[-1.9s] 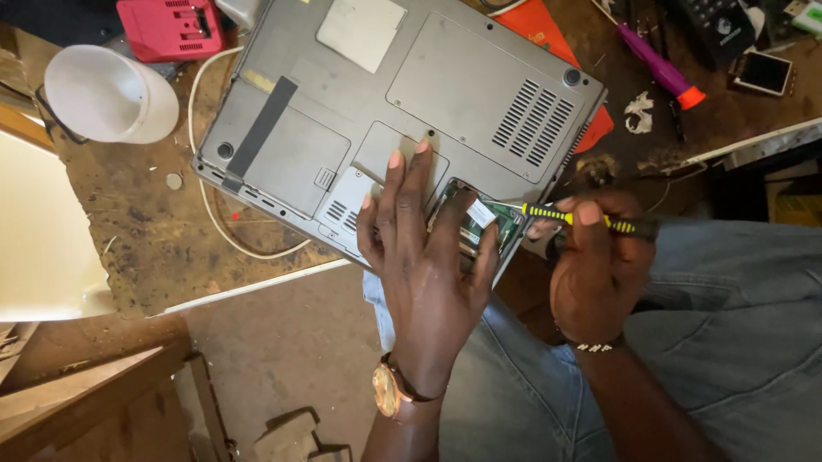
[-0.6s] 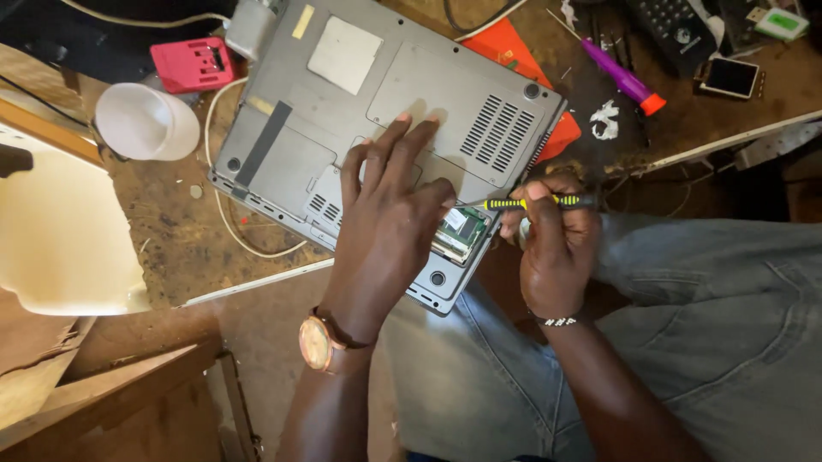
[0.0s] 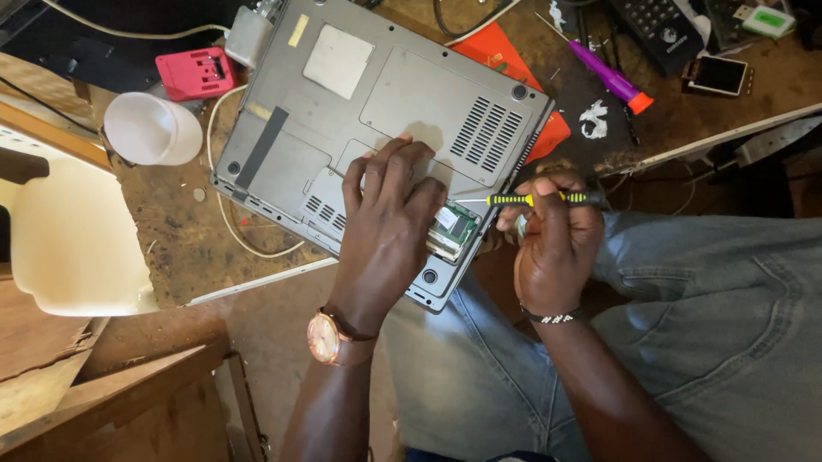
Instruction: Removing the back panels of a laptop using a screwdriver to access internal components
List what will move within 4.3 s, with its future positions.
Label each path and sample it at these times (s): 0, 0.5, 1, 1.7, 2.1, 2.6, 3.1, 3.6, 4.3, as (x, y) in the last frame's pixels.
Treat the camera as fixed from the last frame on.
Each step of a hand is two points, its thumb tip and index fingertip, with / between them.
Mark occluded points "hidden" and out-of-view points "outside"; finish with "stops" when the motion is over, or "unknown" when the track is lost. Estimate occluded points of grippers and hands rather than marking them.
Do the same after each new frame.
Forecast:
yellow and black screwdriver: (533, 199) (524, 188) (522, 187) (531, 210) (482, 221) (470, 222) (470, 224) (471, 222) (489, 220)
left hand: (433, 198)/(438, 198) (424, 202)/(434, 189) (434, 200)/(430, 198) (409, 231)/(397, 209) (415, 242)/(407, 206) stops
right hand: (544, 183)/(531, 195) (546, 176)/(527, 182) (541, 174)/(522, 181) (497, 199)/(496, 222) (466, 226)/(441, 197) (455, 228)/(442, 205) (468, 225)/(448, 215) (434, 213)/(430, 201) (456, 214)/(453, 211)

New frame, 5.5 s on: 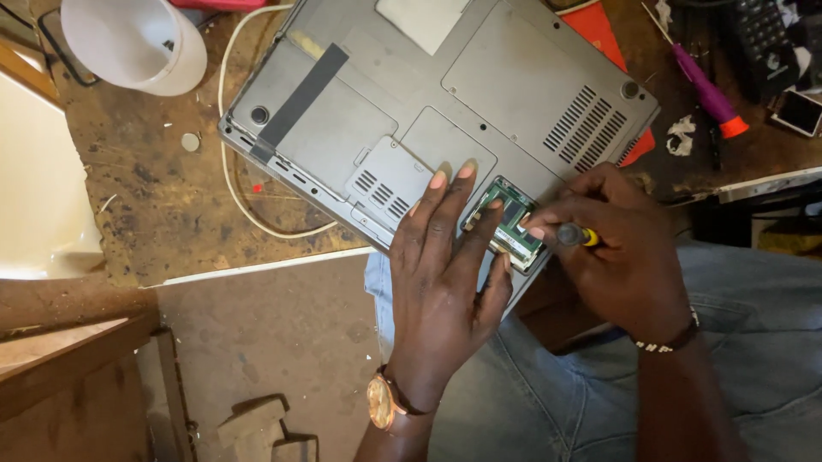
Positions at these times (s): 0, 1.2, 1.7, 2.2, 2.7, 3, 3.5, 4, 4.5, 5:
yellow and black screwdriver: (587, 237) (595, 238) (594, 239) (595, 238) (599, 232) (591, 233) (595, 291) (583, 294) (589, 287) (590, 285)
right hand: (541, 224)/(531, 218) (546, 237)/(539, 232) (544, 236)/(543, 234) (544, 234)/(546, 235) (550, 226)/(548, 176) (543, 230)/(567, 204) (568, 302)/(537, 252) (556, 317)/(540, 235) (558, 309)/(537, 225) (564, 305)/(534, 225)

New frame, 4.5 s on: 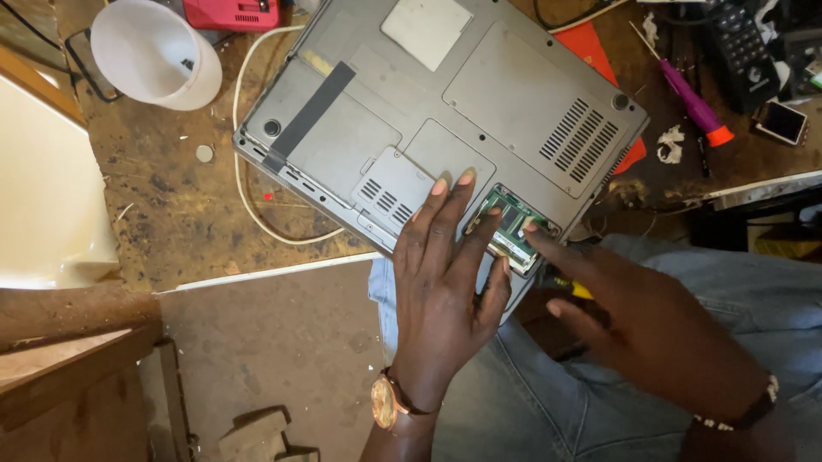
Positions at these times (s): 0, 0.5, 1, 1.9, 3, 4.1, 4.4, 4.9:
yellow and black screwdriver: (579, 289) (580, 287) (572, 290) (574, 289) (559, 296) (550, 316) (545, 322) (576, 269)
small gray vented cover panel: (393, 190) (393, 190) (393, 190) (393, 190) (393, 190) (401, 198) (410, 204) (437, 219)
left hand: (502, 256)/(501, 213) (499, 255)/(499, 212) (498, 253)/(497, 211) (507, 255)/(509, 214) (528, 268)/(506, 198) (439, 236)/(325, 172) (447, 243)/(332, 178) (472, 260)/(363, 187)
right hand: (550, 311)/(529, 230) (556, 306)/(526, 230) (552, 308)/(518, 223) (565, 302)/(515, 221) (556, 312)/(514, 210) (524, 332)/(490, 249) (534, 337)/(488, 290) (541, 275)/(539, 250)

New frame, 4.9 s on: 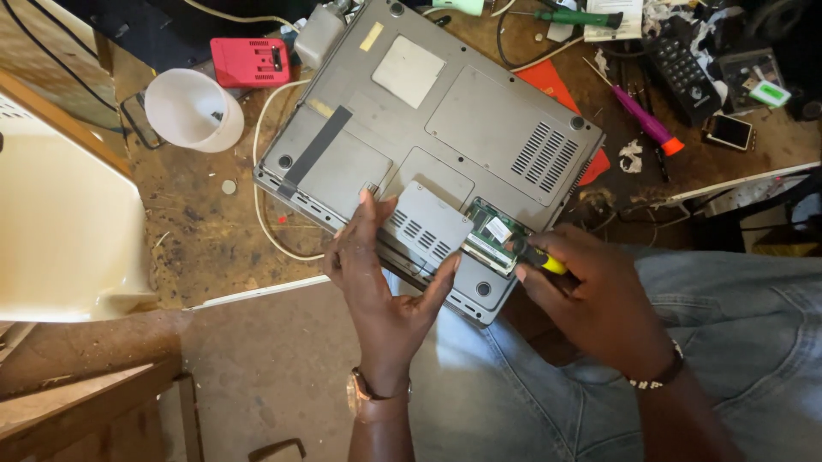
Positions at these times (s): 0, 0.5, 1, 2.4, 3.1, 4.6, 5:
yellow and black screwdriver: (551, 263) (551, 254) (554, 246) (569, 247) (608, 227) (518, 196) (514, 192)
small gray vented cover panel: (428, 226) (475, 238) (480, 237) (495, 244) (496, 248) (503, 219) (503, 219)
left hand: (457, 257)/(362, 199) (498, 275)/(422, 205) (513, 294)/(435, 202) (521, 286)/(491, 216) (520, 287)/(502, 234) (528, 276)/(514, 225) (523, 285)/(517, 227)
right hand: (521, 271)/(518, 249) (516, 252)/(511, 269) (525, 245)/(529, 272) (534, 244)/(547, 259) (581, 225)/(570, 221) (524, 213)/(541, 211) (519, 192)/(504, 171)

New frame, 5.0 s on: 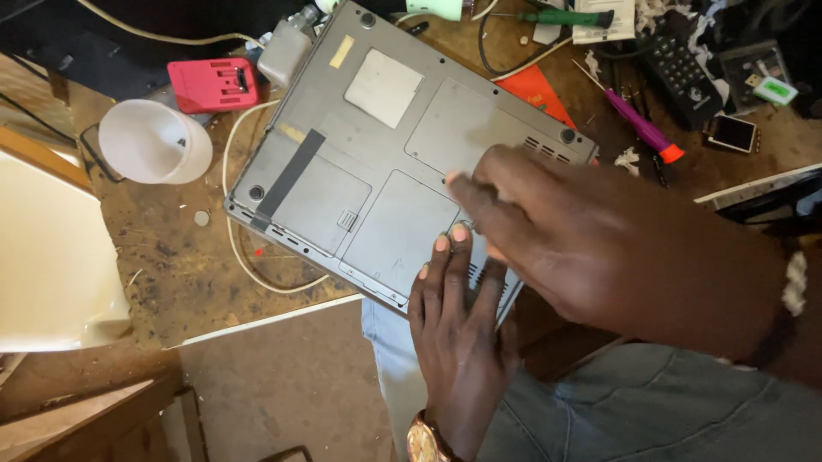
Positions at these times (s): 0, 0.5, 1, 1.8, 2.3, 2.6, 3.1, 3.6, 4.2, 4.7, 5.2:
yellow and black screwdriver: (492, 228) (486, 223) (480, 217) (491, 212) (499, 207) (509, 193) (504, 205) (510, 213) (560, 201) (600, 190) (592, 221)
right hand: (496, 234)/(478, 213) (491, 240)/(456, 220) (489, 221)/(478, 213) (504, 233)/(444, 211) (504, 228)/(453, 200) (487, 214)/(455, 171) (488, 230)/(450, 191) (494, 233)/(472, 203) (487, 222)/(500, 223) (589, 214)/(567, 197) (586, 247)/(549, 220)

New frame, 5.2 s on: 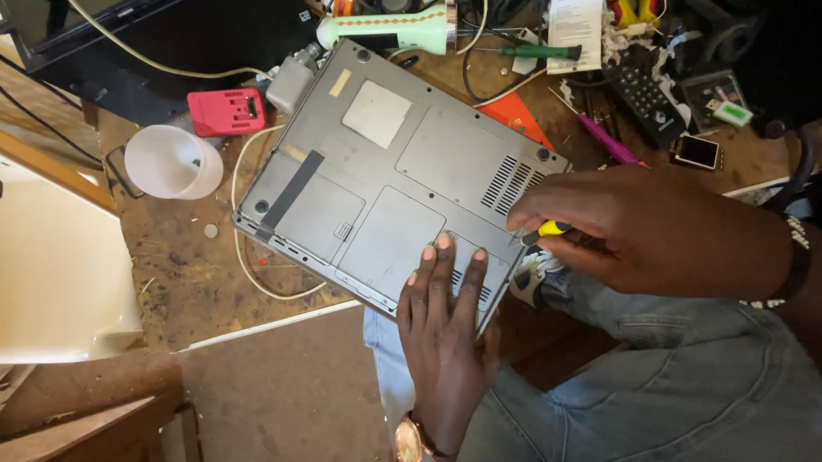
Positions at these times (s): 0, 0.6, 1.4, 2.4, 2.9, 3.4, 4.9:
yellow and black screwdriver: (548, 228) (538, 247) hidden hidden hidden hidden (519, 258)
left hand: (493, 323)/(481, 253) (493, 319)/(487, 259) (495, 313)/(491, 264) (504, 304)/(499, 260) stops
right hand: (544, 252)/(512, 229) (532, 267)/(498, 246) (523, 273)/(503, 271) (501, 252)/(515, 251) (503, 257)/(498, 233) (527, 268)/(487, 246) (529, 259)/(493, 248)

